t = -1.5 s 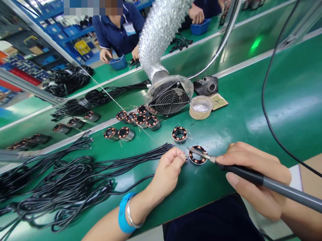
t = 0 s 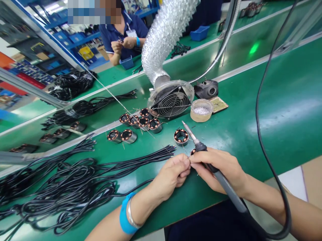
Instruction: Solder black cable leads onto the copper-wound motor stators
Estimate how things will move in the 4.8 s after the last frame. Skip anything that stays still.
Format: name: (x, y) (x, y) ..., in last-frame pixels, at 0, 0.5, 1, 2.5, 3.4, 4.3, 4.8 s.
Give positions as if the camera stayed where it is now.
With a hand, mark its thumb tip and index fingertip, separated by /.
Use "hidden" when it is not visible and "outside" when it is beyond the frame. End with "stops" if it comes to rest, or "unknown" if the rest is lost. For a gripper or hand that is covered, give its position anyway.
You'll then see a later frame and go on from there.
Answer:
soldering iron: (217, 174) (218, 164) (252, 179) (230, 136) (214, 163) (207, 158) (205, 167)
black cable with leads: (141, 185) (143, 186) (144, 186) (144, 186) (136, 189) (136, 190) (140, 189)
left hand: (194, 159)/(187, 168) (192, 155)/(185, 165) (192, 158)/(186, 167) (192, 160)/(186, 169) (188, 155)/(184, 165) (184, 157)/(184, 165) (189, 172)/(192, 170)
right hand: (199, 163)/(192, 161) (198, 154)/(195, 149) (221, 168)/(210, 155) (217, 128)/(213, 119) (199, 158)/(192, 157) (192, 154)/(184, 152) (195, 160)/(184, 155)

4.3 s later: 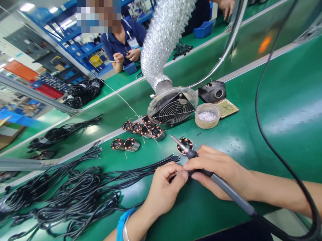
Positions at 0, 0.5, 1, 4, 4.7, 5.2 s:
soldering iron: (214, 178) (211, 187) (237, 197) (217, 162) (225, 163) (231, 168)
copper-wound motor stator: hidden hidden (218, 201) (220, 212) stops
copper-wound motor stator: (185, 146) (185, 146) (185, 147) (202, 164) (199, 165) (199, 165)
black cable with leads: (138, 204) (142, 201) (168, 220) stops
black cable with leads: hidden hidden hidden (151, 180) (155, 171) (172, 172)
left hand: (189, 172)/(188, 180) (193, 190)/(198, 188) (175, 145)/(178, 143) (150, 190)/(146, 185) (149, 181)/(147, 183) (171, 167)/(172, 175)
right hand: (197, 171)/(186, 170) (201, 176)/(188, 171) (217, 193)/(209, 182) (204, 165)/(196, 158) (204, 174)/(196, 153) (201, 163)/(196, 157)

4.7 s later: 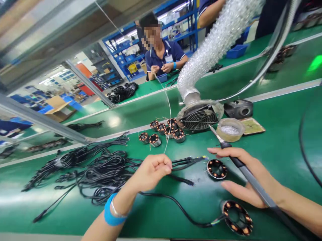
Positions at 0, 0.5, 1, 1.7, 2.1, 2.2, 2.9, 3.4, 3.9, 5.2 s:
soldering iron: (244, 170) (249, 170) (225, 168) (221, 170) (222, 176) (216, 176) (224, 172) (232, 172) (270, 185) (264, 188)
black cable with leads: (176, 163) (192, 166) (196, 167) (168, 166) stops
left hand: (172, 167)/(167, 171) (190, 163)/(188, 171) (199, 169)/(199, 182) (197, 161)/(196, 168) (198, 163)/(197, 172) (199, 168)/(201, 173) (203, 168)/(198, 175) (206, 166)/(200, 172) (199, 161)/(198, 166) (200, 162)/(200, 168)
right hand: (221, 176)/(216, 155) (221, 163)/(218, 155) (207, 171)/(200, 158) (202, 165)/(200, 154) (201, 169)/(195, 163) (199, 167)/(192, 163) (208, 163)/(199, 160) (210, 161)/(205, 161) (242, 173)/(228, 160) (239, 180)/(227, 171)

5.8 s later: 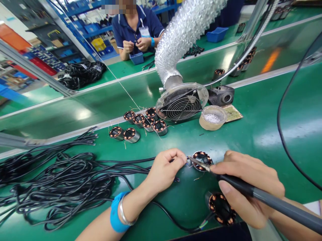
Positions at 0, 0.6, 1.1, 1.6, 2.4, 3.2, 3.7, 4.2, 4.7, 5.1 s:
soldering iron: (254, 192) (254, 191) (256, 190) (256, 189) (259, 190) (261, 187) (219, 177) (218, 178) (215, 176) (219, 173)
left hand: (185, 158)/(185, 165) (185, 158)/(185, 165) (186, 158)/(184, 165) (186, 158)/(185, 165) (185, 157)/(184, 165) (186, 158)/(184, 165) (189, 163)/(183, 172) (189, 163)/(183, 170) (188, 161)/(181, 169) (189, 159)/(182, 169)
right hand: (225, 180)/(213, 173) (225, 180)/(213, 172) (226, 178)/(215, 170) (226, 179)/(214, 174) (228, 179)/(217, 171) (230, 172)/(220, 162) (197, 162)/(187, 163) (196, 164)/(187, 163) (197, 165)/(189, 160) (201, 160)/(191, 159)

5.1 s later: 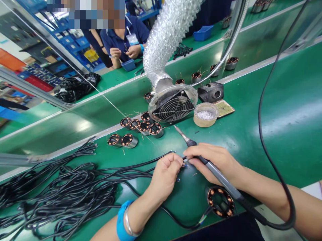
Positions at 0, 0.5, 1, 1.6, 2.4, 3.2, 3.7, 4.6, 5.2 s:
soldering iron: (212, 168) (257, 166) (255, 166) (254, 187) (261, 185) (223, 176) (220, 180) (226, 174) (257, 182)
left hand: (185, 157)/(180, 168) (184, 160)/(181, 169) (184, 160)/(180, 169) (184, 160)/(181, 170) (183, 160)/(181, 170) (187, 165)/(185, 175) (191, 163)/(184, 172) (187, 161)/(182, 169) (188, 162)/(182, 169)
right hand: (195, 158)/(186, 157) (228, 163)/(218, 155) (226, 164)/(218, 159) (226, 179)/(212, 173) (234, 179)/(220, 169) (200, 164)/(191, 167) (201, 166)/(193, 166) (204, 162)/(196, 157) (227, 175)/(216, 169)

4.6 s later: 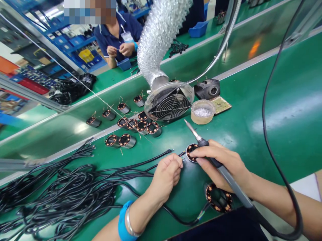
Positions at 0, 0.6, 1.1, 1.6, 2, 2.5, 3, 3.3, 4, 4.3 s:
soldering iron: (222, 170) (253, 176) (252, 195) (256, 153) (257, 204) (253, 205) (257, 194) (258, 193) (234, 154) (210, 164)
right hand: (201, 159)/(193, 154) (224, 171)/(213, 165) (225, 183)/(208, 178) (230, 143)/(225, 135) (226, 189)/(210, 182) (225, 189)/(210, 183) (231, 181)/(217, 174) (230, 180)/(217, 173) (212, 141)/(205, 140) (192, 158)/(188, 163)

